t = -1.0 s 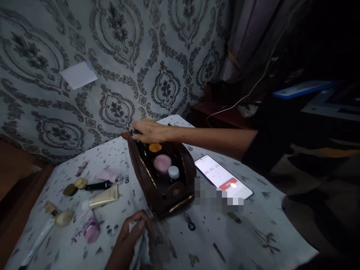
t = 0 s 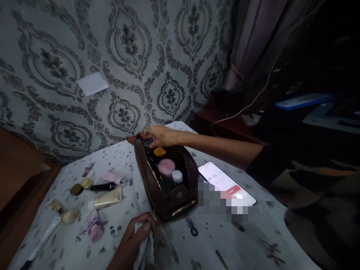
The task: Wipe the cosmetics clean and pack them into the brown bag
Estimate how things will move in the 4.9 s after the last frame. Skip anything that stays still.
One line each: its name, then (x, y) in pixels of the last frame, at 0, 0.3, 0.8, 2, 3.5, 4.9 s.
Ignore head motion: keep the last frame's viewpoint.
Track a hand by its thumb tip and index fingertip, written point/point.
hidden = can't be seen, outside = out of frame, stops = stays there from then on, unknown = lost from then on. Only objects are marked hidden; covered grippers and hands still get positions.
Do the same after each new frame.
green translucent bottle: (147, 140) (147, 148) stops
white wiping cloth: (145, 245) (142, 245) (115, 222) (106, 246) (109, 229) (114, 231)
black cosmetic tube: (103, 187) (103, 187) (103, 187) (117, 204) (124, 231) (118, 204)
left hand: (150, 218)/(154, 234) (148, 218)/(151, 230) (115, 201)/(119, 203) (115, 220)/(115, 216) (110, 202)/(115, 206) (111, 203)/(124, 210)
right hand: (151, 146)/(145, 139) (149, 148)/(153, 154) (111, 232)/(126, 241) (113, 248)/(111, 223) (114, 243)/(116, 249) (113, 244)/(120, 240)

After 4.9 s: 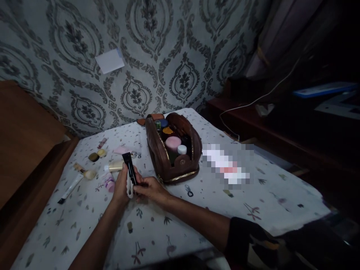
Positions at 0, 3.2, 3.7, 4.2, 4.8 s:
black cosmetic tube: (130, 169) hidden hidden (151, 198) (123, 177)

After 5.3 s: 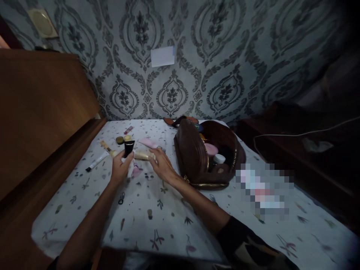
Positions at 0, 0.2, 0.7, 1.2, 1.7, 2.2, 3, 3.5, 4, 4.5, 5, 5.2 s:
white wiping cloth: (129, 165) hidden hidden hidden (122, 163) (144, 174) (134, 166) (137, 167) (134, 167) (144, 164) (134, 163) (131, 163)
black cosmetic tube: (128, 149) (137, 154) (138, 155) (138, 155) (128, 158) stops
pale pink tube with silver cap: (149, 143) (149, 143) (151, 144) (155, 154) (154, 168) (151, 168) (141, 172) (146, 176) (144, 174) (150, 170) (145, 170) (144, 171)
left hand: (132, 152)/(133, 155) (140, 157)/(137, 160) (140, 158)/(136, 159) (132, 156)/(131, 159) (120, 152)/(123, 153) (139, 160)/(146, 159) (139, 150)/(143, 148) (136, 149)/(144, 155) (133, 148)/(138, 153) (152, 156)/(144, 152) (132, 148)/(146, 152) (135, 150)/(144, 151)
right hand: (150, 157)/(147, 150) (156, 153)/(155, 145) (157, 149)/(156, 148) (157, 165)/(157, 165) (159, 184)/(154, 176) (156, 173)/(153, 174) (151, 182)/(144, 184) (147, 189)/(148, 179) (149, 183)/(146, 184) (149, 186)/(151, 180) (150, 185)/(146, 179) (151, 184)/(149, 178)

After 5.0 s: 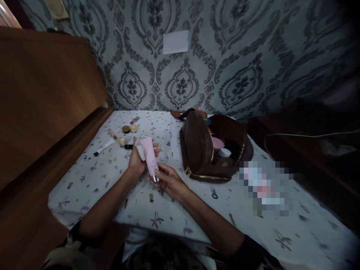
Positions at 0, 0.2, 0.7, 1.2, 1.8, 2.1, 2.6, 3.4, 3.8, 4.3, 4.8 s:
white wiping cloth: (140, 150) (137, 150) (141, 150) (155, 158) (158, 165) (156, 169) (156, 164) (157, 165) (153, 175) (158, 162) (151, 153)
pale pink tube with silver cap: (150, 158) (149, 159) (151, 159) (157, 149) (168, 161) (172, 158) (173, 159) (169, 161) (168, 179) (165, 148) (160, 169)
left hand: (139, 135)/(152, 141) (142, 137)/(150, 139) (147, 139)/(153, 141) (163, 151)/(159, 156) (166, 155)/(164, 160) (164, 174)/(166, 174) (164, 160)/(164, 154) (165, 158)/(167, 157) (163, 179)/(156, 178) (162, 152)/(161, 152) (155, 145)/(155, 144)
right hand: (154, 170)/(150, 166) (155, 169)/(153, 165) (153, 171)/(151, 167) (156, 169)/(154, 168) (171, 155)/(169, 160) (176, 155)/(172, 159) (175, 153)/(181, 147) (166, 165)/(169, 150) (167, 160)/(165, 157) (168, 158)/(162, 154) (163, 162)/(154, 160)

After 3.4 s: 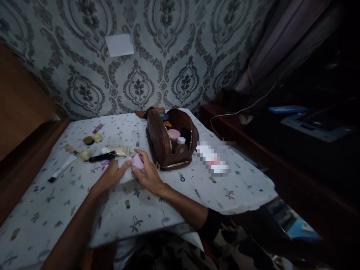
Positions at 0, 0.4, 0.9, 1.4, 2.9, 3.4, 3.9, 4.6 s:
white wiping cloth: (126, 170) (124, 181) (125, 166) (117, 159) (132, 172) (138, 180) (153, 168) (150, 165)
pale pink tube with silver cap: (137, 162) (140, 179) (131, 150) (129, 173) (136, 153) (147, 150) (198, 153) (180, 112)
left hand: (131, 160)/(135, 158) (134, 181)/(128, 183) (127, 155)/(129, 155) (118, 150)/(121, 149) (138, 167)/(139, 158) (139, 167)/(142, 172) (161, 162)/(158, 179) (160, 164)/(155, 178)
right hand: (133, 167)/(134, 151) (133, 162)/(132, 159) (134, 160)/(129, 157) (128, 165)/(122, 165) (132, 159)/(132, 156) (145, 156)/(145, 149) (201, 152)/(199, 146) (182, 112)/(182, 112)

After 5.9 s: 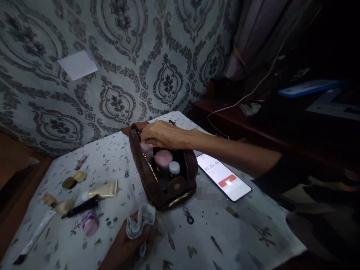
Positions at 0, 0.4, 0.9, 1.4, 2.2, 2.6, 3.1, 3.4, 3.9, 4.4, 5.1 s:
white wiping cloth: (141, 222) (142, 223) (137, 225) (61, 214) (67, 231) (109, 215) (88, 211) (75, 219) (95, 215) (89, 217) (100, 228)
black cosmetic tube: (83, 207) (83, 207) (83, 207) (83, 207) (63, 211) (101, 202) (100, 229) (94, 230) (102, 222) (100, 225) (93, 212)
left hand: (151, 223)/(150, 228) (151, 225)/(152, 227) (147, 232)/(146, 237) (55, 208)/(72, 208) (68, 227)/(73, 221) (110, 210)/(109, 205) (87, 204)/(89, 206) (70, 206)/(79, 212) (99, 211)/(88, 191) (91, 211)/(85, 201) (107, 223)/(89, 189)

